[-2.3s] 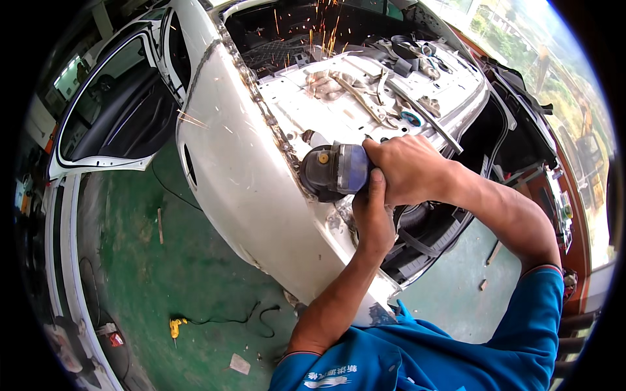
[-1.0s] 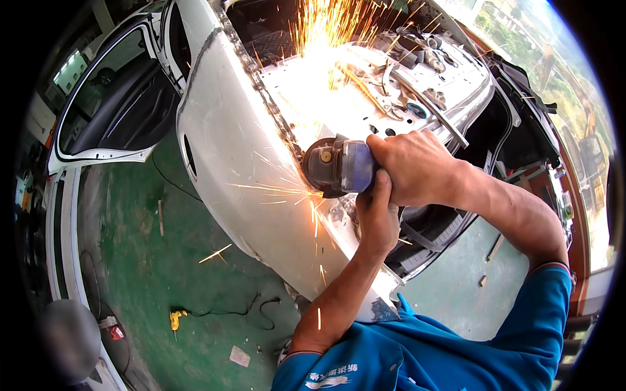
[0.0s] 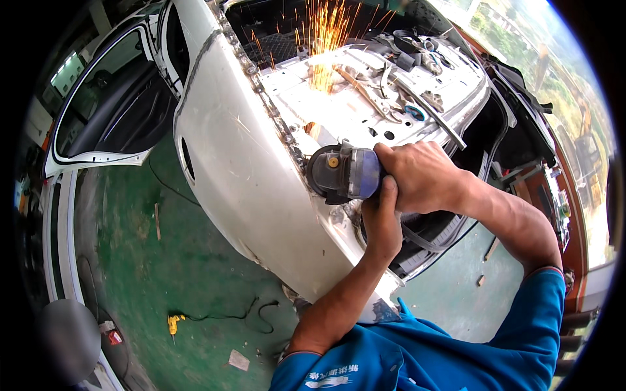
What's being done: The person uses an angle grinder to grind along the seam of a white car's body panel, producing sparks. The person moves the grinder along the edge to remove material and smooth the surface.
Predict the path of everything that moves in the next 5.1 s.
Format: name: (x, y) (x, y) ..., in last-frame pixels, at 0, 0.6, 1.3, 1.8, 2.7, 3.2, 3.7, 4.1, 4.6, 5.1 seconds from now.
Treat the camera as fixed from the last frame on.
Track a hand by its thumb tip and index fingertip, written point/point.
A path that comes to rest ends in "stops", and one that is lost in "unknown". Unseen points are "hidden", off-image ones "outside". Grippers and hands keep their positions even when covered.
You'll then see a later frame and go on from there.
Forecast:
black and blue angle grinder: (361, 173) (354, 171) (370, 171) (357, 175) (369, 182) (353, 168) (408, 129) (352, 136) (331, 131) (324, 127)
left hand: (383, 174)/(382, 155) (372, 175)/(379, 159) (393, 178)/(390, 160) (377, 176)/(382, 159) (389, 189)/(397, 171) (372, 175)/(392, 159) (433, 141)/(438, 125) (372, 137)/(388, 127) (346, 131)/(368, 119) (336, 129)/(366, 117)
right hand: (399, 191)/(396, 164) (395, 186)/(390, 163) (407, 192)/(406, 164) (396, 192)/(393, 164) (402, 206)/(405, 177) (391, 195)/(394, 165) (440, 159)/(444, 124) (381, 157)/(386, 134) (368, 150)/(366, 126) (359, 146)/(361, 123)

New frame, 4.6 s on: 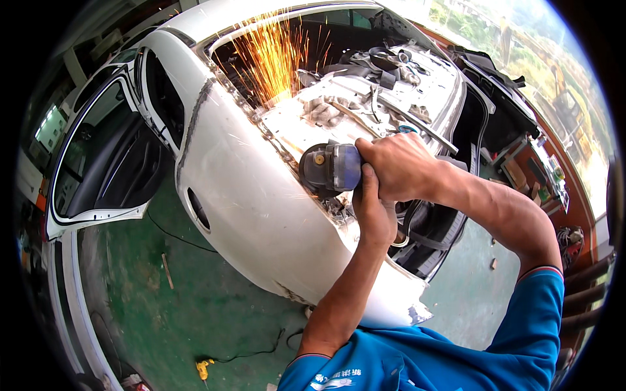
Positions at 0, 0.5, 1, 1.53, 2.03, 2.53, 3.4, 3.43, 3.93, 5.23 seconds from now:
black and blue angle grinder: (345, 167) (340, 165) (338, 164) (342, 167) (343, 166) (339, 164) (341, 165) (337, 160) (332, 165) (337, 166)
left hand: (361, 166)/(374, 149) (352, 166)/(373, 148) (352, 164)/(378, 147) (357, 166)/(377, 150) (358, 165)/(376, 149) (356, 163)/(376, 148) (354, 164)/(375, 146) stops
right hand: (381, 179)/(375, 158) (374, 177)/(371, 156) (372, 174)/(371, 155) (377, 180)/(375, 158) (377, 179)/(372, 157) (373, 176)/(372, 156) (375, 173)/(370, 152) (374, 172)/(369, 152) (364, 171)/(364, 154) (372, 174)/(369, 155)

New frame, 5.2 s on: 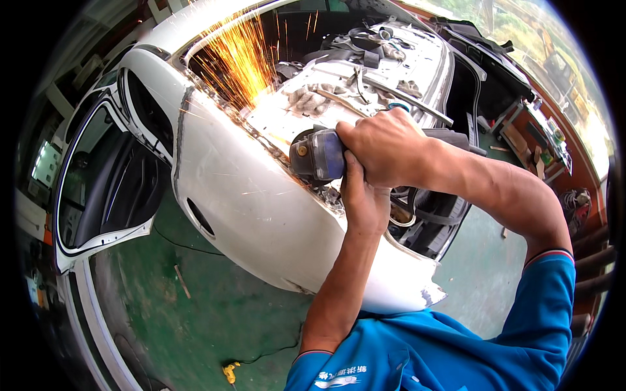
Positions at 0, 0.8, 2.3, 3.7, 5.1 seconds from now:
black and blue angle grinder: (328, 155) (334, 159) (398, 136) (302, 136) (326, 138)
left hand: (341, 154)/(367, 130) (350, 159)/(378, 137) (419, 189)/(441, 156) (318, 131)/(352, 119) (339, 135)/(371, 125)
right hand: (365, 159)/(359, 140) (376, 166)/(372, 145) (394, 206)/(399, 133) (344, 145)/(335, 123) (364, 153)/(358, 131)

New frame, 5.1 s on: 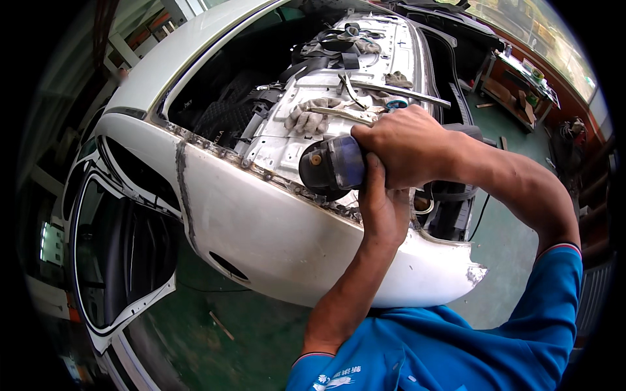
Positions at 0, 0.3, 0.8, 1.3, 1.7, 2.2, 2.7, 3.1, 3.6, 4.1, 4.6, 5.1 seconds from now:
black and blue angle grinder: (345, 162) (332, 164) (332, 169) (326, 169) (329, 164) (336, 171) (328, 165) (335, 167) (319, 171) (360, 171) (298, 66) (292, 139)
left hand: (361, 157)/(384, 136) (350, 160)/(373, 138) (347, 162)/(369, 138) (342, 163)/(365, 136) (347, 160)/(371, 134) (352, 164)/(374, 139) (346, 160)/(364, 133) (350, 167)/(371, 139) (338, 168)/(358, 139) (378, 167)/(402, 146) (320, 66)/(357, 56) (306, 131)/(334, 116)
right hand: (388, 168)/(375, 146) (374, 171)/(364, 149) (373, 168)/(362, 149) (368, 168)/(355, 150) (370, 163)/(361, 143) (374, 168)/(365, 149) (364, 163)/(358, 144) (370, 165)/(364, 146) (356, 167)/(350, 149) (405, 176)/(395, 152) (362, 111)/(337, 73) (334, 158)/(317, 124)

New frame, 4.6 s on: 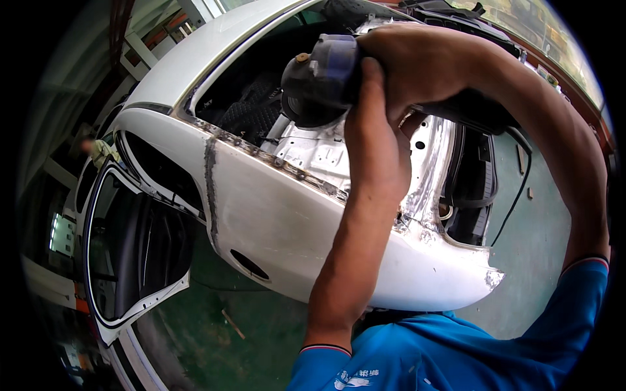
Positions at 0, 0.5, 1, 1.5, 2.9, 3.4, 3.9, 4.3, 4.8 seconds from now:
black and blue angle grinder: (335, 70) (323, 141) (329, 152) (326, 154) (322, 153) (317, 157) stops
left hand: (361, 72)/(390, 64) (338, 133)/(363, 120) (345, 148)/(366, 124) (343, 149)/(365, 124) (336, 149)/(360, 122) (331, 152)/(354, 123) (329, 156)/(350, 122) stops
right hand: (396, 116)/(370, 79) (365, 161)/(348, 127) (369, 156)/(357, 135) (363, 155)/(354, 135) (359, 153)/(351, 135) (354, 153)/(348, 135) stops

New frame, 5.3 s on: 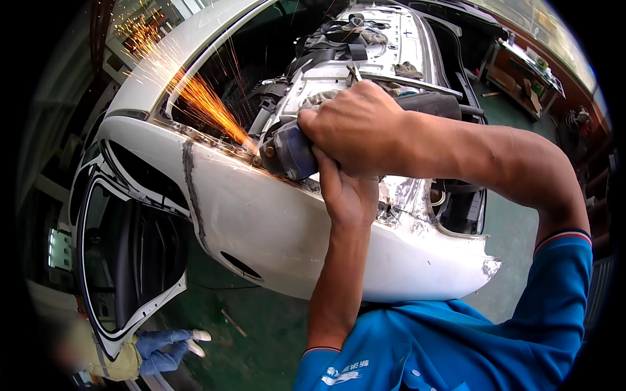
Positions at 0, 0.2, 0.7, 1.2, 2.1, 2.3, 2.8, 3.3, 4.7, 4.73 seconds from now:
black and blue angle grinder: (294, 151) (295, 153) (306, 150) (307, 132) (293, 130) (286, 133) (287, 131) (284, 132) (290, 133) (289, 132)
right hand: (329, 143)/(330, 128) (330, 144)/(330, 129) (344, 143)/(337, 123) (354, 136)/(339, 113) (340, 144)/(323, 117) (336, 145)/(320, 118) (333, 141)/(320, 115) (332, 142)/(318, 117) (336, 136)/(321, 119) (335, 136)/(320, 119)

